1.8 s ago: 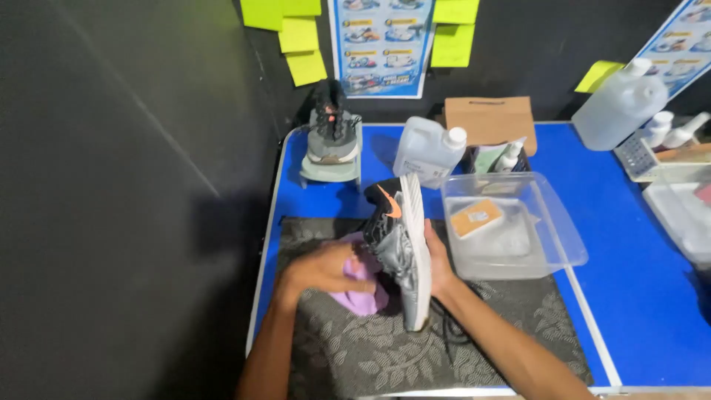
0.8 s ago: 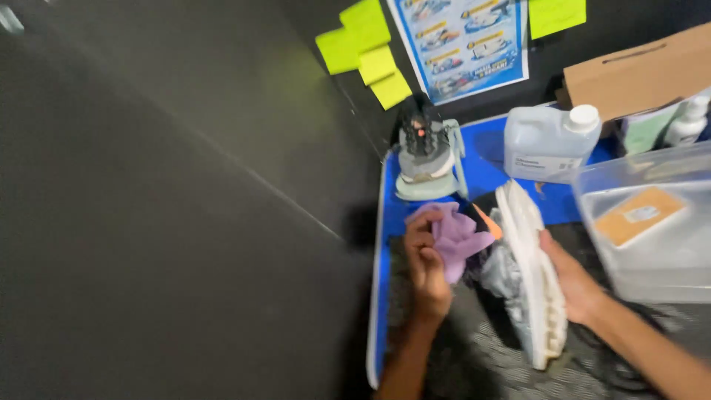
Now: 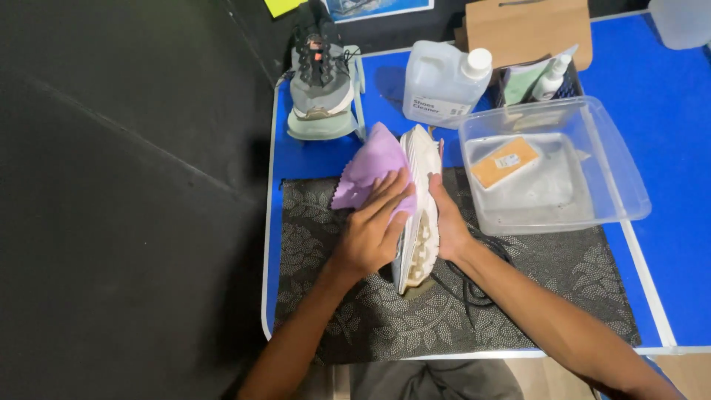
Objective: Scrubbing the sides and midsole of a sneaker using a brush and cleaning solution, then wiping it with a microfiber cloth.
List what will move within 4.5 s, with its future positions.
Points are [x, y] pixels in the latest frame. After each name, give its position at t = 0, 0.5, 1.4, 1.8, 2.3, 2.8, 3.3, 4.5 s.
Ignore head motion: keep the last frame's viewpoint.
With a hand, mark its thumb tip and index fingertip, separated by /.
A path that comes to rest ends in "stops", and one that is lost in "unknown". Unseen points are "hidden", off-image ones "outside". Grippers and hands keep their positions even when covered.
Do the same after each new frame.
black and grey sneaker with orange swoosh: [417, 209] [417, 197] [415, 211] [432, 219] [419, 216] [437, 212] [424, 222] [347, 183]
purple microfiber cloth: [373, 172] [416, 238] [347, 226] [374, 262] [383, 251] [372, 250] [360, 259] [360, 259]
left hand: [405, 212]/[413, 184] [415, 231]/[398, 267] [424, 221]/[416, 197] [440, 265]/[433, 273] [398, 215]/[399, 210] [359, 193]/[350, 197] [398, 224]/[402, 210] [359, 206]/[333, 179]
right hand: [434, 166]/[398, 186] [455, 180]/[413, 196] [433, 177]/[390, 196] [460, 178]/[411, 193] [450, 187]/[401, 192] [462, 188]/[415, 188] [440, 179]/[392, 186] [401, 208]/[401, 233]

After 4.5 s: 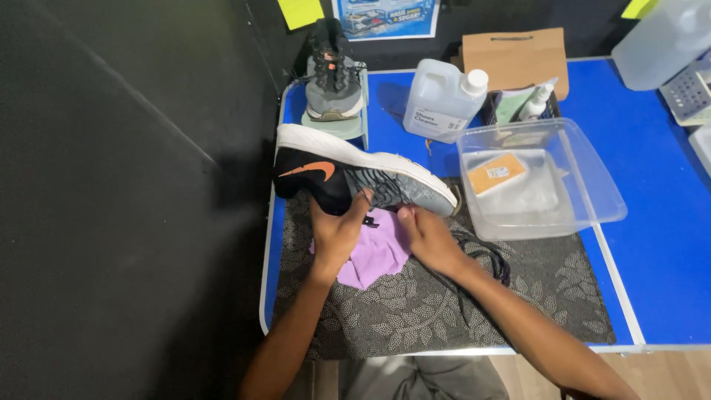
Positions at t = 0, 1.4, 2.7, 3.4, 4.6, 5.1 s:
black and grey sneaker with orange swoosh: [358, 178] [384, 205] [353, 191] [385, 199] [414, 237] [413, 236]
purple microfiber cloth: [372, 249] [426, 234] [415, 251] stops
pink brush with white bristles: hidden [471, 278] [518, 163] [534, 187] [409, 279] [434, 236]
left hand: [370, 198]/[347, 171] [411, 226]/[407, 220] [363, 186]/[349, 183] [399, 227]/[401, 200] [411, 209]/[401, 238] [405, 207]/[402, 237]
right hand: [406, 205]/[403, 230] [442, 235]/[453, 243] [527, 188]/[534, 193] [559, 195]/[544, 187] [426, 290]/[414, 283] [453, 261]/[450, 253]

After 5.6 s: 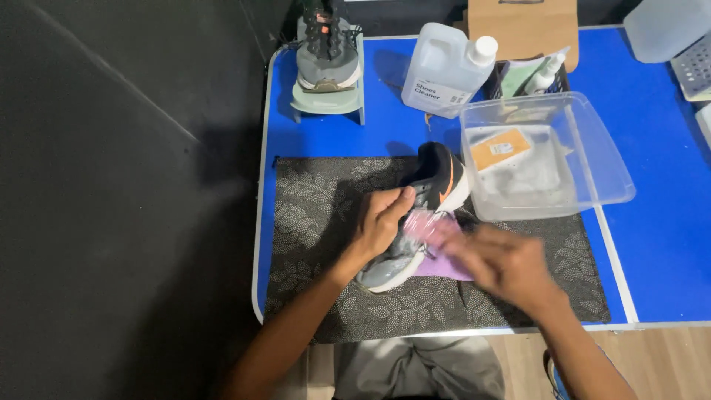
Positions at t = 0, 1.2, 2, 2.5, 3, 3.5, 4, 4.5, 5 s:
pink brush with white bristles: [431, 230] [417, 246] [429, 232] [434, 217] [419, 254] [428, 224] [419, 234] [421, 250] [432, 213]
right hand: [452, 245]/[449, 250] [429, 264]/[417, 253] [450, 250]/[442, 257] [454, 239]/[434, 224] [441, 270]/[416, 258] [445, 245]/[427, 230] [443, 256]/[419, 258] [452, 265]/[422, 257] [451, 236]/[430, 220]

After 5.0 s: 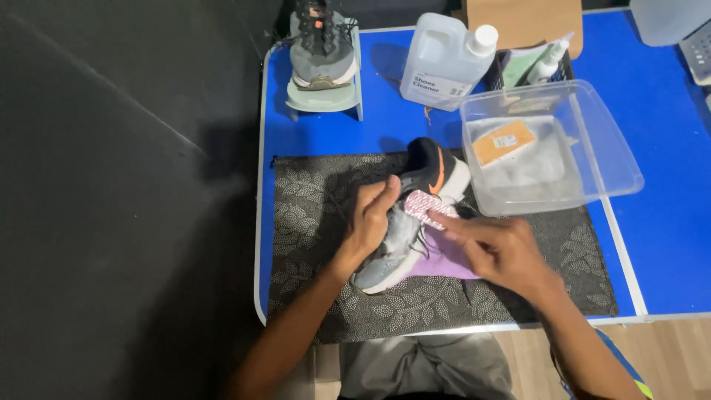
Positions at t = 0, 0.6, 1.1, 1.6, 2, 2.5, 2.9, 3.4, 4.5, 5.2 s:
black and grey sneaker with orange swoosh: [411, 217] [411, 219] [413, 216] [415, 218] [415, 216] [404, 209] [401, 206] [395, 193] [411, 215] [398, 231]
purple microfiber cloth: [440, 254] [440, 254] [440, 254] [440, 254] [440, 254] [440, 254] [440, 254] [406, 254] [409, 247] [421, 197]
pink brush with white bristles: [432, 211] [431, 215] [417, 256] [429, 229] [426, 231] [522, 149] [520, 187] [441, 211] [402, 272] [421, 174]
left hand: [401, 175]/[392, 213] [405, 178]/[397, 216] [405, 173]/[396, 213] [405, 176]/[394, 216] [406, 174]/[395, 212] [403, 176]/[387, 196] [403, 217]/[380, 219] [386, 165]/[378, 199] [413, 180]/[409, 218] [404, 181]/[415, 202]
right hand: [452, 234]/[430, 218] [453, 239]/[431, 220] [444, 278]/[412, 266] [458, 248]/[435, 250] [452, 255]/[426, 247] [517, 200]/[514, 165] [534, 208]/[535, 215] [422, 257]/[446, 243] [408, 269]/[386, 271] [433, 200]/[421, 201]

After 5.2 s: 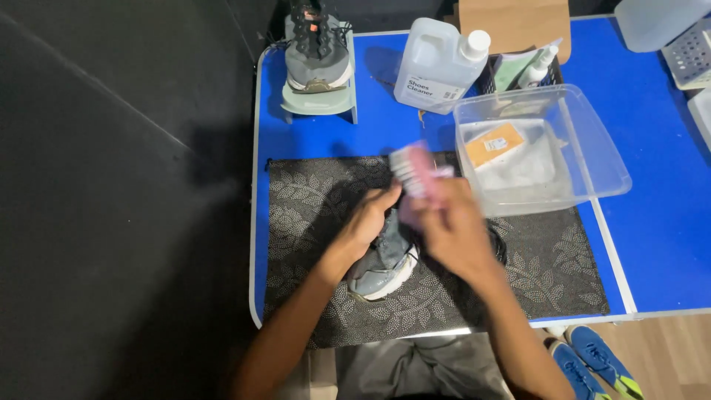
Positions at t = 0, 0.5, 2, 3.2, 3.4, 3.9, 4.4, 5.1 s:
black and grey sneaker with orange swoosh: [394, 236] [412, 229] [419, 191] [415, 192] [414, 188] [411, 187] [413, 192] [406, 170]
purple microfiber cloth: [420, 202] [434, 264] [436, 288] stops
pink brush with white bristles: [417, 178] [395, 324] [506, 182] [517, 145] [522, 148] [508, 161] [480, 168] [514, 149]
left hand: [399, 185]/[411, 206] [411, 187]/[414, 220] [386, 186]/[394, 222] [398, 225]/[408, 150] [378, 218]/[391, 144] [372, 228]/[386, 136] [395, 247]/[403, 145] [365, 177]/[418, 168]
right hand: [429, 204]/[417, 205] [408, 332]/[427, 317] [473, 186]/[476, 195] [459, 161]/[470, 167] [485, 162]/[454, 172] [445, 174]/[463, 188] [410, 223]/[428, 166] [428, 186]/[444, 168]

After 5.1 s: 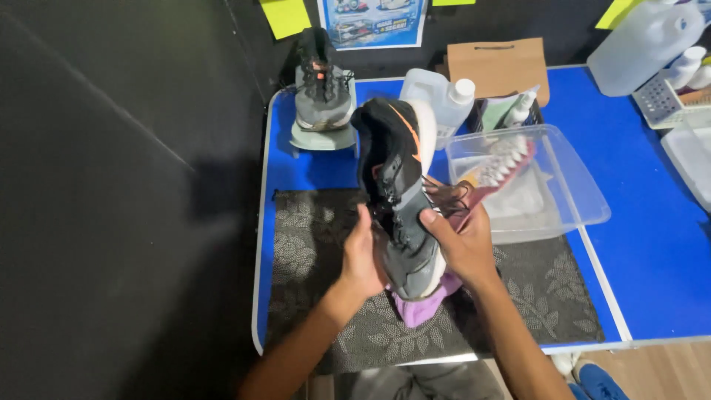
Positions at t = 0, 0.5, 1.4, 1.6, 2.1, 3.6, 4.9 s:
black and grey sneaker with orange swoosh: [400, 198] [403, 196] [371, 177] [374, 176] [381, 178] [385, 184] [347, 160]
pink brush with white bristles: [493, 178] [440, 237] [512, 190] [511, 205] [494, 202] [411, 249] [398, 237]
left hand: [363, 204]/[411, 196] [359, 221]/[402, 208] [341, 210]/[382, 181] [351, 210]/[380, 199] [354, 210]/[383, 198] [339, 205]/[384, 197] [307, 197]/[362, 164]
right hand: [419, 211]/[433, 195] [431, 210]/[444, 220] [515, 185]/[542, 201] [530, 208]/[537, 196] [521, 220]/[508, 200] [440, 248]/[415, 254] [420, 258]/[430, 231]

